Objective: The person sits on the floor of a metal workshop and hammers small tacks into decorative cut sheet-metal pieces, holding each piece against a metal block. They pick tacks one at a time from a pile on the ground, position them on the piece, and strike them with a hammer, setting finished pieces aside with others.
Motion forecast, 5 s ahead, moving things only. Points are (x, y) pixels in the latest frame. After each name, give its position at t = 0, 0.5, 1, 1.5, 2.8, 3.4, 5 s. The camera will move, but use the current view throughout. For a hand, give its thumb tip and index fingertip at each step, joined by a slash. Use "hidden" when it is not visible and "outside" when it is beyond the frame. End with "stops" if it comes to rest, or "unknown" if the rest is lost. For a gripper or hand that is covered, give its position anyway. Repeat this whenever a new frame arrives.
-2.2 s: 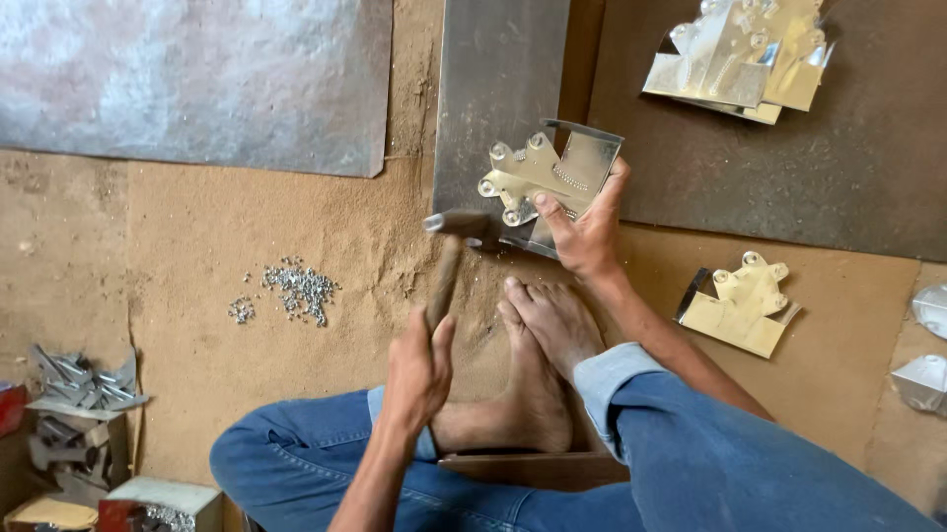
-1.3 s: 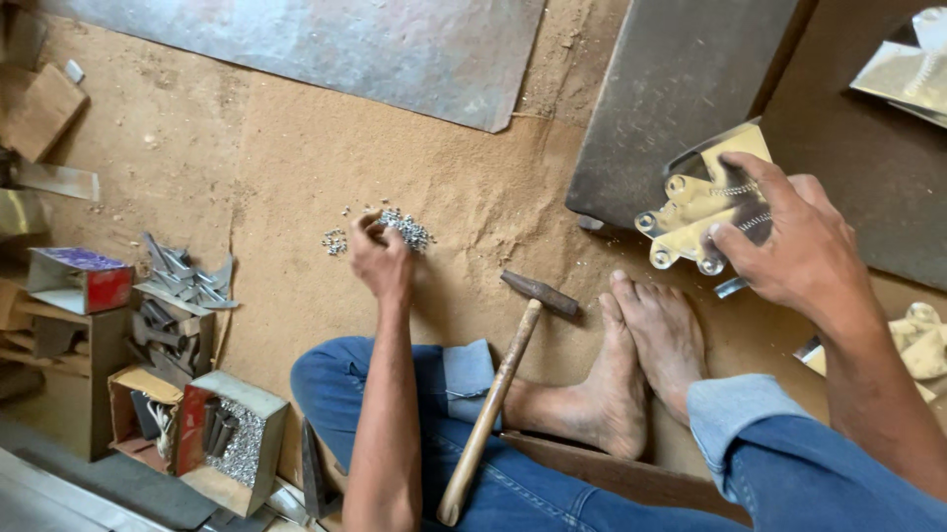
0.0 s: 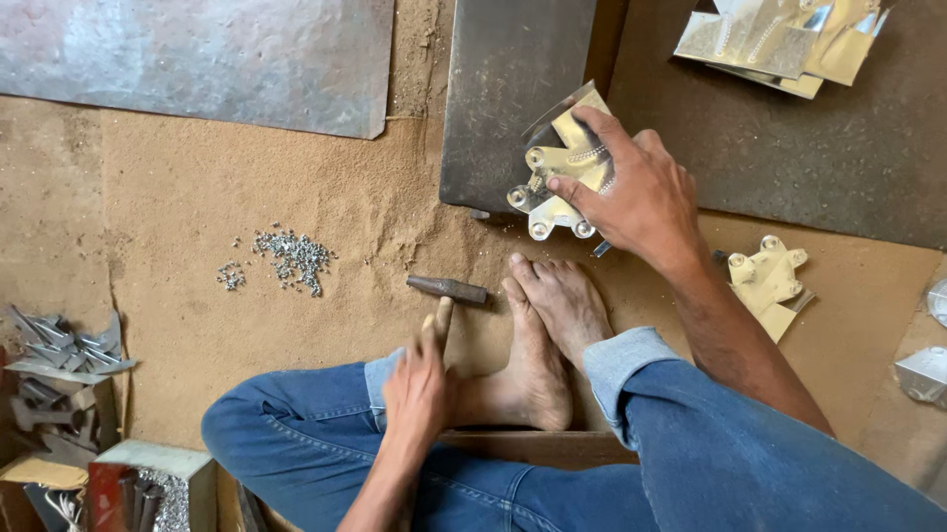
wooden-handled hammer: (440, 332) (493, 331) (470, 287) (468, 276) (437, 381) (437, 381) (415, 343)
decorative cut sheet-metal piece: (567, 170) (565, 166) (569, 162) (562, 162) (588, 180) (597, 190) (600, 163)
left hand: (454, 363)/(430, 314) (477, 366)/(458, 340) (459, 342)/(441, 335) (459, 327)/(443, 314) (372, 263)/(370, 251) (526, 202)/(514, 166) (410, 372)/(401, 361)
right hand: (555, 186)/(584, 114) (548, 186)/(573, 111) (548, 188)/(571, 113) (548, 185)/(567, 109) (558, 201)/(580, 130) (584, 206)/(609, 129) (653, 166)/(671, 101)

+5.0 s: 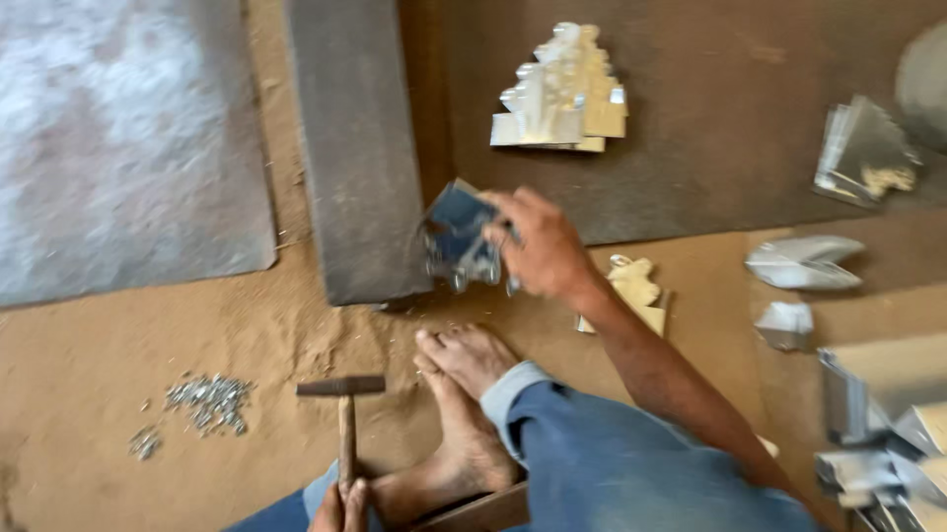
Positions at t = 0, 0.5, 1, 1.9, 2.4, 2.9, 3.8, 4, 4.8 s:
wooden-handled hammer: (346, 443) (353, 435) (353, 435) (369, 459) (356, 356) (357, 408) (358, 464) (358, 464) (374, 459)
decorative cut sheet-metal piece: (466, 236) (539, 81) stops
decorative cut sheet-metal piece: (633, 297) (633, 297) (638, 291) (449, 248) (449, 249) (448, 249) (514, 239) (502, 238) (436, 233)
right hand: (489, 230)/(481, 182) (594, 312)/(596, 228) (643, 301)/(629, 255) (441, 264)/(474, 212) (439, 264)/(474, 208) (447, 263)/(475, 210) (506, 256)/(540, 215) (498, 253)/(528, 216) (429, 245)/(464, 195)

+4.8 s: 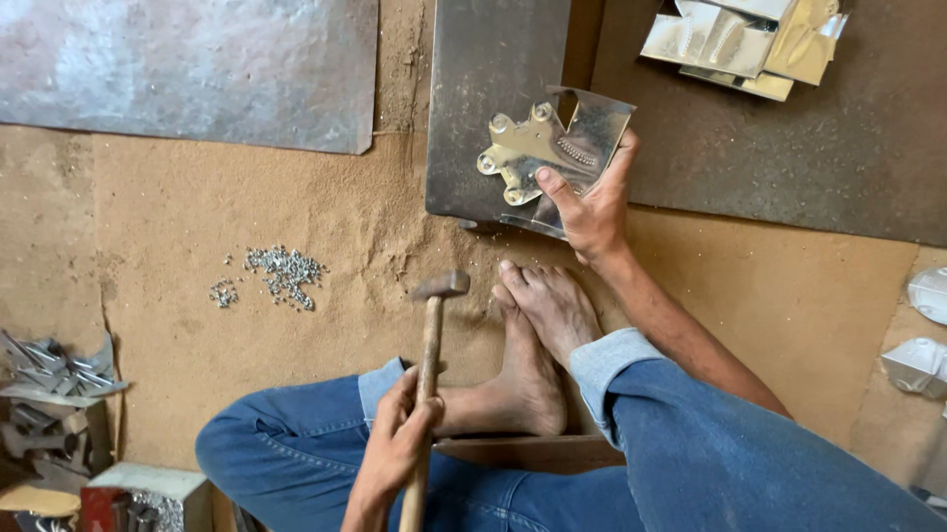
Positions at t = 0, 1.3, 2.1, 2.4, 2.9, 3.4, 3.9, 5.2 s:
wooden-handled hammer: (428, 377) (432, 305) (432, 305) (432, 305) (472, 308) (459, 391) (413, 388) (413, 388)
decorative cut sheet-metal piece: (555, 160) (550, 166) (584, 173) (556, 175) (547, 163) (544, 168) (556, 173) (560, 201)
left hand: (439, 397)/(440, 365) (415, 341)/(409, 346) (492, 208)/(482, 201) (466, 311)/(433, 271) (455, 381)/(440, 358) (456, 352)/(423, 330) (372, 349)/(364, 341) (453, 301)/(430, 266)
right hand: (544, 172)/(600, 121) (564, 183)/(587, 96) (575, 187)/(610, 114) (543, 186)/(581, 110) (532, 184)/(558, 110) (528, 185)/(558, 109) (539, 190)/(568, 120) (547, 223)/(571, 149)

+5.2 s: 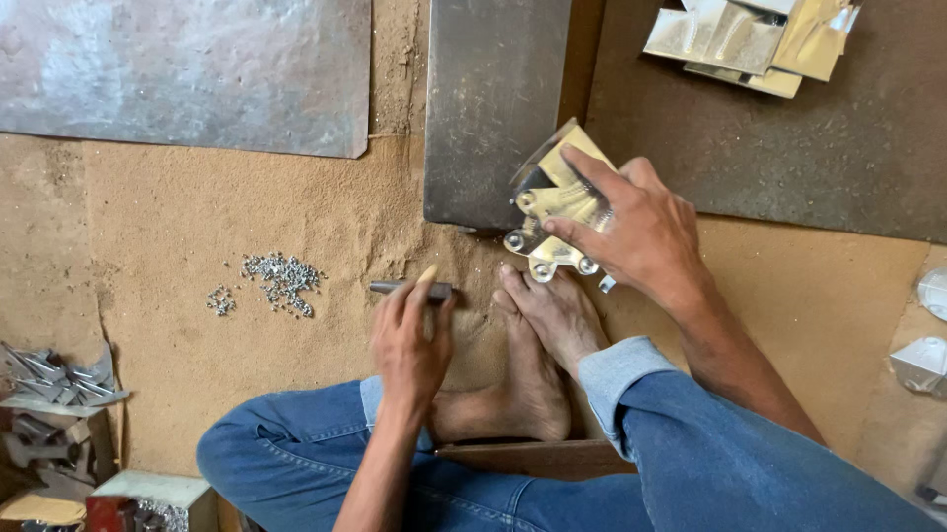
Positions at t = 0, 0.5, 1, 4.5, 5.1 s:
wooden-handled hammer: (411, 307) (467, 325) (469, 403) (403, 383) (403, 383)
decorative cut sheet-metal piece: (562, 207) (550, 196) (540, 194) hidden hidden
stack of cut sheet-metal pieces: hidden hidden hidden (747, 195) (694, 248)
left hand: (452, 309)/(427, 273) (448, 401)/(433, 374) (455, 377)/(445, 358) (375, 333)/(370, 334) (288, 304)/(273, 293)
right hand: (549, 230)/(573, 152) (541, 225)/(547, 149) (538, 224)/(543, 151) (746, 273)/(753, 220) (696, 306)/(700, 219)

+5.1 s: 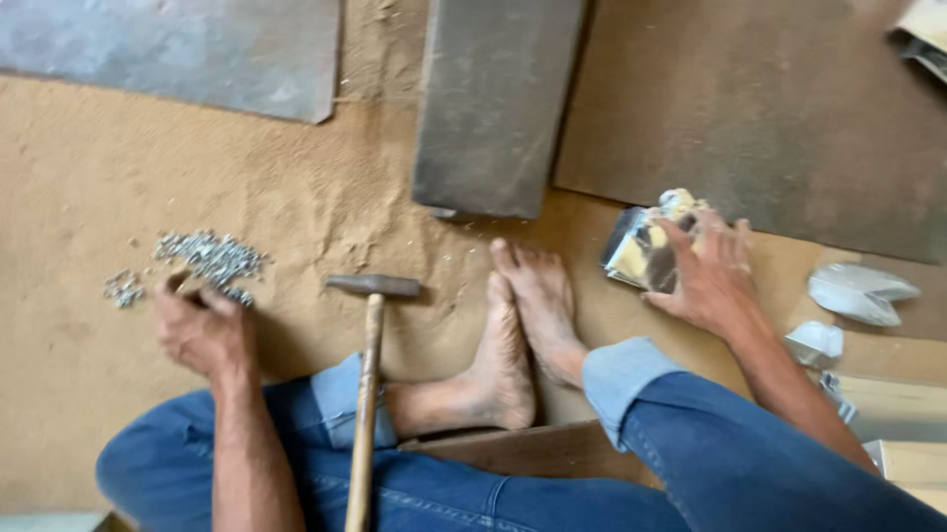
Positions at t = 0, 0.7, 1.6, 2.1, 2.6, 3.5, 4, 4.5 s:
wooden-handled hammer: (367, 384) (367, 384) (384, 379) (430, 261) (427, 256) (374, 410) (374, 410) (418, 396)
stack of cut sheet-metal pieces: (656, 247) (633, 247) (660, 242) stops
decorative cut sheet-metal piece: hidden (646, 241) (552, 172) (550, 170) (548, 169) (536, 175) (557, 164) (528, 166)
left hand: (207, 292)/(186, 279) (197, 291)/(181, 286) (393, 398)/(386, 357) (428, 325)/(405, 321) (418, 298)/(397, 295) (263, 268)/(255, 255) (468, 219)/(451, 178) (418, 418)/(419, 384)
right hand: (648, 301)/(662, 219) (625, 303)/(661, 216) (544, 191)/(591, 145) (536, 190)/(593, 146) (535, 189)/(589, 147) (554, 199)/(559, 123) (542, 188)/(585, 107) (518, 188)/(548, 112)

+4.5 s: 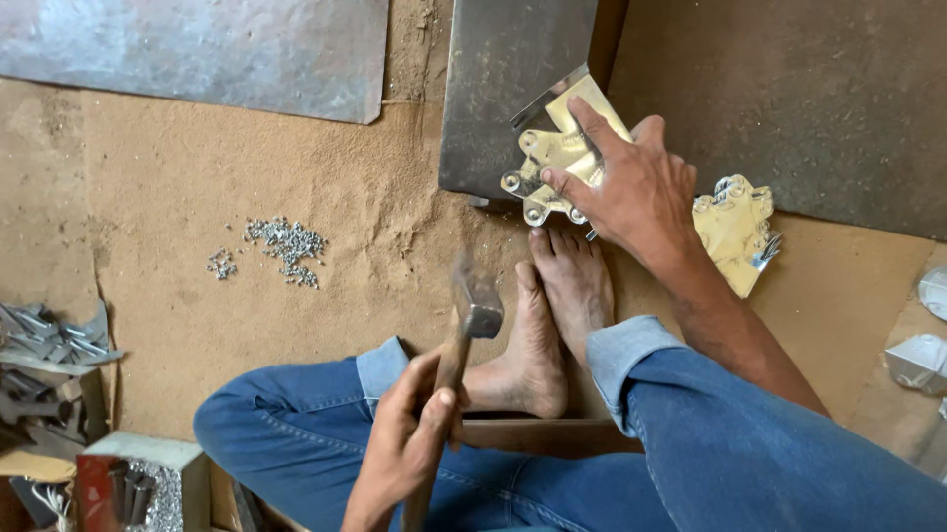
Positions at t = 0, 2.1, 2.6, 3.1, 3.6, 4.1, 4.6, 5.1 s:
wooden-handled hammer: (450, 377) (404, 310) (414, 337) (471, 279) (464, 269) (417, 363) stops
decorative cut sheet-metal piece: (559, 155) (608, 159) (570, 173) (544, 169) (542, 170) (594, 152) (592, 161) (584, 169)
left hand: (444, 396)/(450, 366) (496, 173)/(502, 151) (423, 357)/(414, 331) (460, 324)/(444, 304) (443, 287)/(423, 285) (344, 294)/(326, 286) (302, 270)/(271, 253) (289, 273)/(274, 259)
right hand: (548, 178)/(581, 101) (583, 180)/(617, 93) (566, 201)/(590, 114) (535, 205)/(540, 119) (533, 203)/(538, 119) (611, 160)/(603, 139) (627, 169)/(624, 137) (614, 177)/(614, 150)

